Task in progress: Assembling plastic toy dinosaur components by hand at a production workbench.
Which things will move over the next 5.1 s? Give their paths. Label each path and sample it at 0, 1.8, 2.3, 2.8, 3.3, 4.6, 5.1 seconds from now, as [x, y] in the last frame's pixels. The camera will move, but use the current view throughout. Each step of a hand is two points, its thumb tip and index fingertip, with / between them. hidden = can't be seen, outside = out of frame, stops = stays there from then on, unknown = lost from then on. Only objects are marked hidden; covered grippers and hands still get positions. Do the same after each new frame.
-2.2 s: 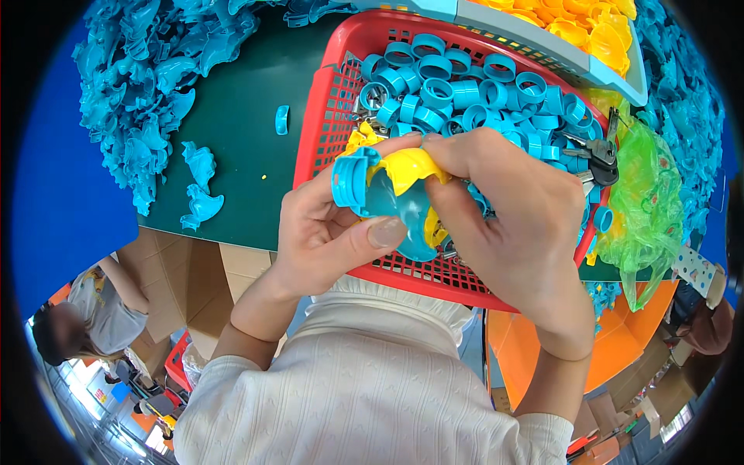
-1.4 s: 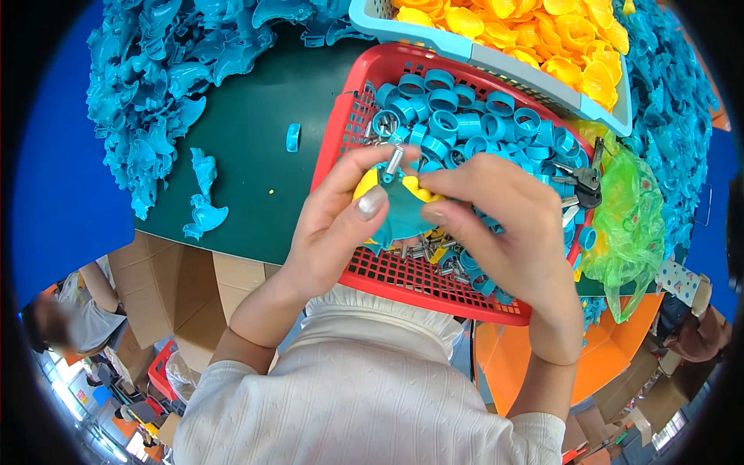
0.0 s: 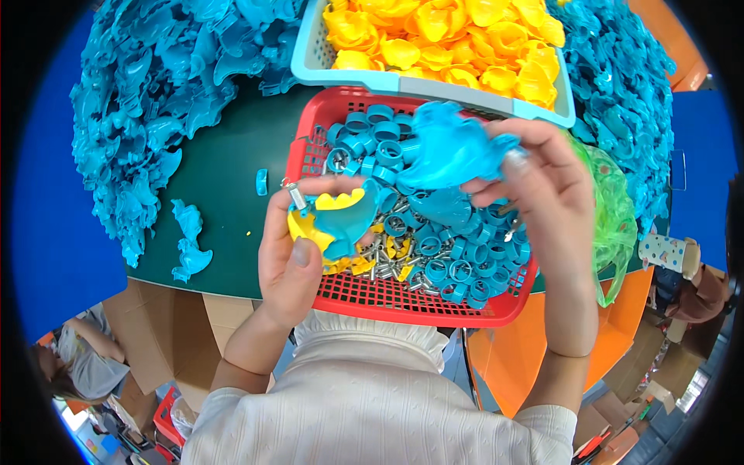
blue dinosaur body half with yellow spikes and metal pin: [346, 217] [348, 211] [357, 210] [362, 218] [335, 211] [358, 226] [359, 222]
yellow dinosaur belly piece: [307, 230] [352, 236] [360, 238] [359, 243] [331, 255] hidden [339, 261]
blue dinosaur body half: [451, 151] [393, 214] [395, 213] [393, 220] [367, 228] [385, 221] [377, 241]
left hand: [309, 241]/[327, 180] [371, 256]/[341, 175] [376, 258]/[352, 182] [380, 263]/[361, 182] [373, 268]/[339, 167] [388, 272]/[366, 172] [390, 273]/[362, 198]
right hand: [517, 156]/[497, 126] [389, 254]/[390, 146] [394, 250]/[387, 152] [383, 264]/[395, 158] [369, 261]/[379, 165] [376, 273]/[381, 164] [390, 249]/[388, 182]

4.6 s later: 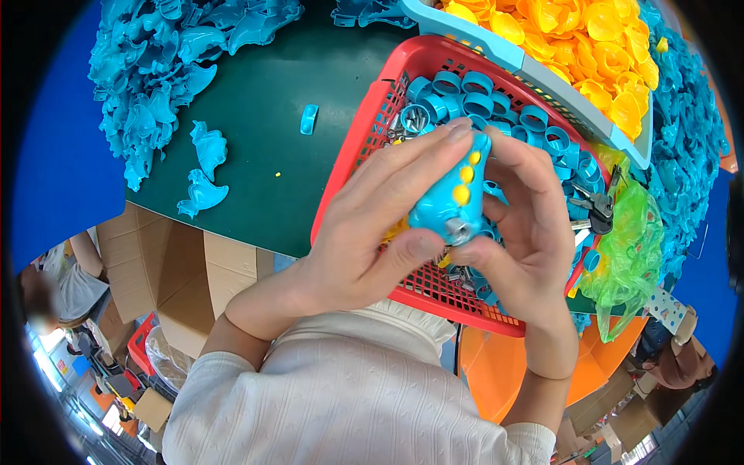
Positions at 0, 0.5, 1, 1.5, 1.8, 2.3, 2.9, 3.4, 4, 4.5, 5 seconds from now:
blue dinosaur body half with yellow spikes and metal pin: [439, 203] [440, 198] [452, 200] [459, 194] [454, 176] [459, 184] [415, 206] [416, 206] [417, 207] [411, 213] [413, 217]
yellow dinosaur belly piece: hidden [404, 239] [418, 224] [432, 210] [429, 196] [427, 199] [449, 177] [449, 189] [454, 185] [439, 187] [441, 191]
blue dinosaur body half: [473, 207] [456, 227] [458, 228] [466, 222] [465, 204] [456, 215] [486, 200] [484, 207] [492, 198] [474, 192] [474, 195]
left hand: [457, 265]/[465, 143] [459, 266]/[452, 172] [448, 257]/[459, 173] [449, 254]/[460, 166] [450, 240]/[451, 153] [442, 235]/[460, 157] [440, 281]/[423, 113] [443, 274]/[434, 137] [439, 275]/[427, 130] [446, 261]/[433, 127] [446, 277]/[435, 132]
right hand: [446, 264]/[483, 139] [467, 239]/[486, 163] [471, 236]/[492, 195] [457, 253]/[477, 190] [454, 241]/[493, 170] [452, 244]/[480, 169] [462, 245]/[492, 148] [451, 259]/[479, 149] [459, 262]/[485, 152] [468, 246]/[482, 160] [464, 252]/[477, 174]

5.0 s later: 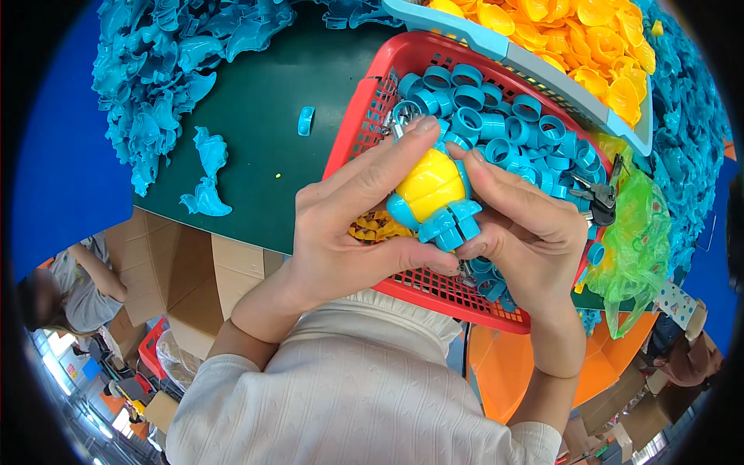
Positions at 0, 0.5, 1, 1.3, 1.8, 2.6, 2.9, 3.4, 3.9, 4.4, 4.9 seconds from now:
blue dinosaur body half with yellow spikes and metal pin: [403, 210] [417, 209] [409, 220] [411, 227] [422, 210] [434, 228] [434, 231] [431, 227] [421, 226] [428, 223] [461, 198]
yellow dinosaur belly piece: [431, 184] [428, 168] [431, 196] [433, 200] [401, 177] [427, 204] [425, 206] [421, 201] [399, 182] hidden hidden
blue dinosaur body half: [464, 186] [451, 139] [449, 158] [448, 162] [443, 148] [463, 177] [462, 181] [458, 179] [446, 239] [450, 247] [463, 229]
blue plastic ring: hidden hidden hidden hidden hidden [496, 197] [478, 202] [482, 200] [459, 179] [491, 202] [519, 218]
left hand: [441, 270]/[421, 125] [438, 253]/[340, 71] [438, 249]/[431, 151] [440, 250]/[430, 156] [441, 228]/[430, 133] [445, 247]/[457, 166] [447, 250]/[458, 167] [450, 259]/[455, 167] [416, 234]/[440, 144] [406, 169]/[435, 159] [438, 242]/[451, 181]
right hand: [457, 244]/[466, 164] [459, 249]/[479, 141] [457, 235]/[472, 162] [462, 228]/[472, 165] [502, 207]/[515, 150] [486, 230]/[500, 171] [489, 217]/[503, 169] [461, 232]/[479, 167] [474, 232]/[497, 131] [471, 251]/[495, 158] [473, 259]/[501, 174]

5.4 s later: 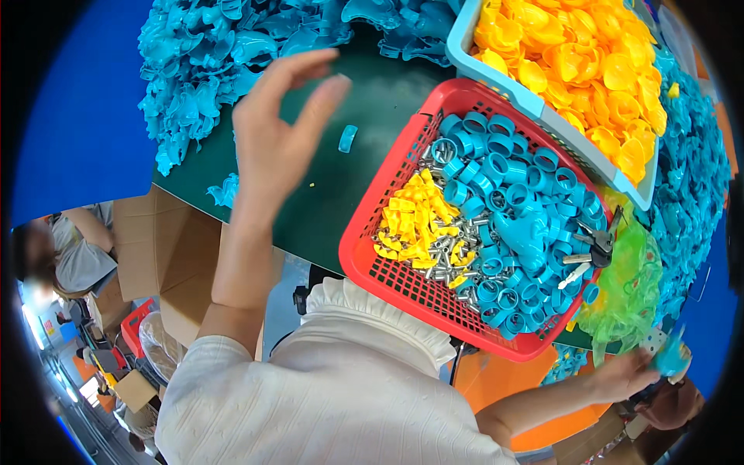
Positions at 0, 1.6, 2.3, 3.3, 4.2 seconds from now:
blue dinosaur body half: hidden [351, 95] [444, 205] [448, 236] [427, 183]
yellow dinosaur spike strip: hidden hidden [505, 214] [482, 225] [463, 192]
left hand: [339, 89]/[328, 53] [357, 130]/[363, 75] [466, 256]/[454, 169] [461, 264]/[445, 231] [439, 194]/[430, 140]
right hand: [653, 377]/[661, 360] [463, 230]/[466, 216] [514, 234]/[525, 226] [486, 249]/[495, 230] [493, 237]/[495, 220]

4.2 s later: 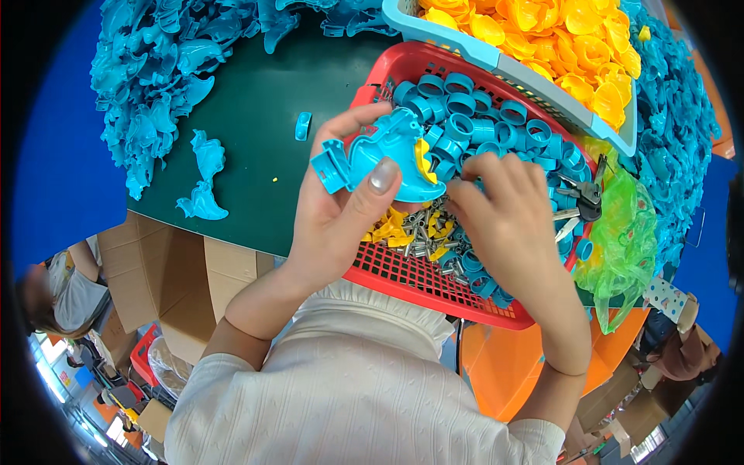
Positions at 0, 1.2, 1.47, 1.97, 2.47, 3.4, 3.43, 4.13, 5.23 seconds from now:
blue dinosaur body half: [384, 157] [404, 181] [405, 179] [401, 181] [406, 189] [371, 200] [371, 200] [367, 197] [429, 206]
yellow dinosaur spike strip: [424, 160] [439, 206] [440, 204] [438, 207] [437, 218] hidden hidden hidden [458, 218]
small metal pin: hidden hidden hidden hidden [456, 189] [431, 217] [431, 217] [421, 224] [477, 187]
left hand: [395, 165]/[384, 112] [427, 205]/[422, 147] [427, 203]/[421, 144] [424, 205]/[419, 146] [427, 206]/[427, 159] [421, 208]/[410, 175] [420, 209]/[410, 177] [405, 200]/[408, 180] [450, 251]/[459, 168]
right hand: [470, 204]/[469, 186] [478, 203]/[474, 187] [470, 204]/[465, 186] [464, 204]/[458, 188] [475, 204]/[475, 193] [430, 234]/[449, 222] [430, 236]/[449, 225] [424, 245]/[437, 235] [590, 90]/[588, 76]

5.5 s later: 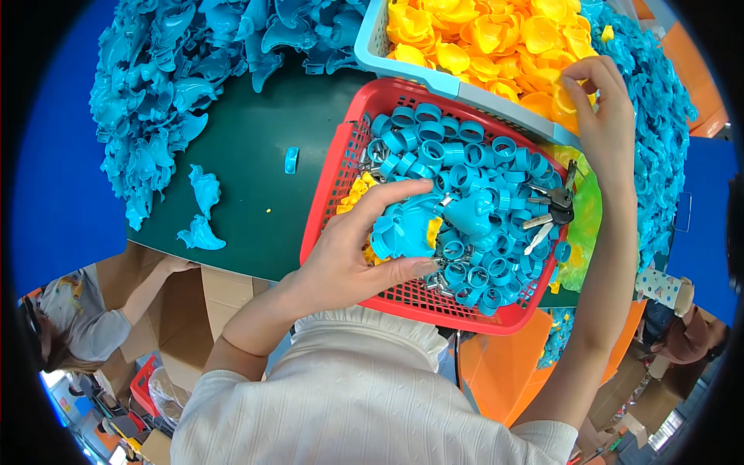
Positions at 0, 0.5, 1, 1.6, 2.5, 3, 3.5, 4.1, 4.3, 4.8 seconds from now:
blue dinosaur body half: [406, 228] [400, 230] [388, 245] [401, 242] [405, 234] [406, 238] [392, 220] [401, 228] [407, 219] [412, 228]
yellow dinosaur spike strip: [434, 231] [431, 234] [421, 245] [432, 264] [431, 258] [431, 257] [423, 221] [417, 210] [417, 205] [424, 216]
small metal pin: [446, 200] [442, 201] hidden hidden hidden hidden [433, 184] [392, 185] [394, 186] [406, 198]
yellow dinosaur belly piece: hidden [552, 96] [442, 200] [422, 209] [419, 205] [423, 213] [384, 186] [366, 216] [372, 218] [381, 228]
left hand: [429, 271]/[425, 187] [424, 275]/[418, 188] [416, 296]/[406, 193] [407, 277]/[413, 219] [400, 247]/[414, 211] [409, 257]/[415, 195] [398, 248]/[390, 172] [384, 232]/[398, 180] [392, 235]/[396, 184] [404, 250]/[401, 191]
right hand: [567, 85]/[565, 78] [573, 97]/[570, 87] [456, 197]/[451, 161] [429, 214]/[437, 195] [432, 209]/[443, 206] [434, 212]/[446, 210] [439, 212]/[449, 157] [470, 209]/[465, 180] [637, 134]/[634, 120] [626, 167]/[629, 153]

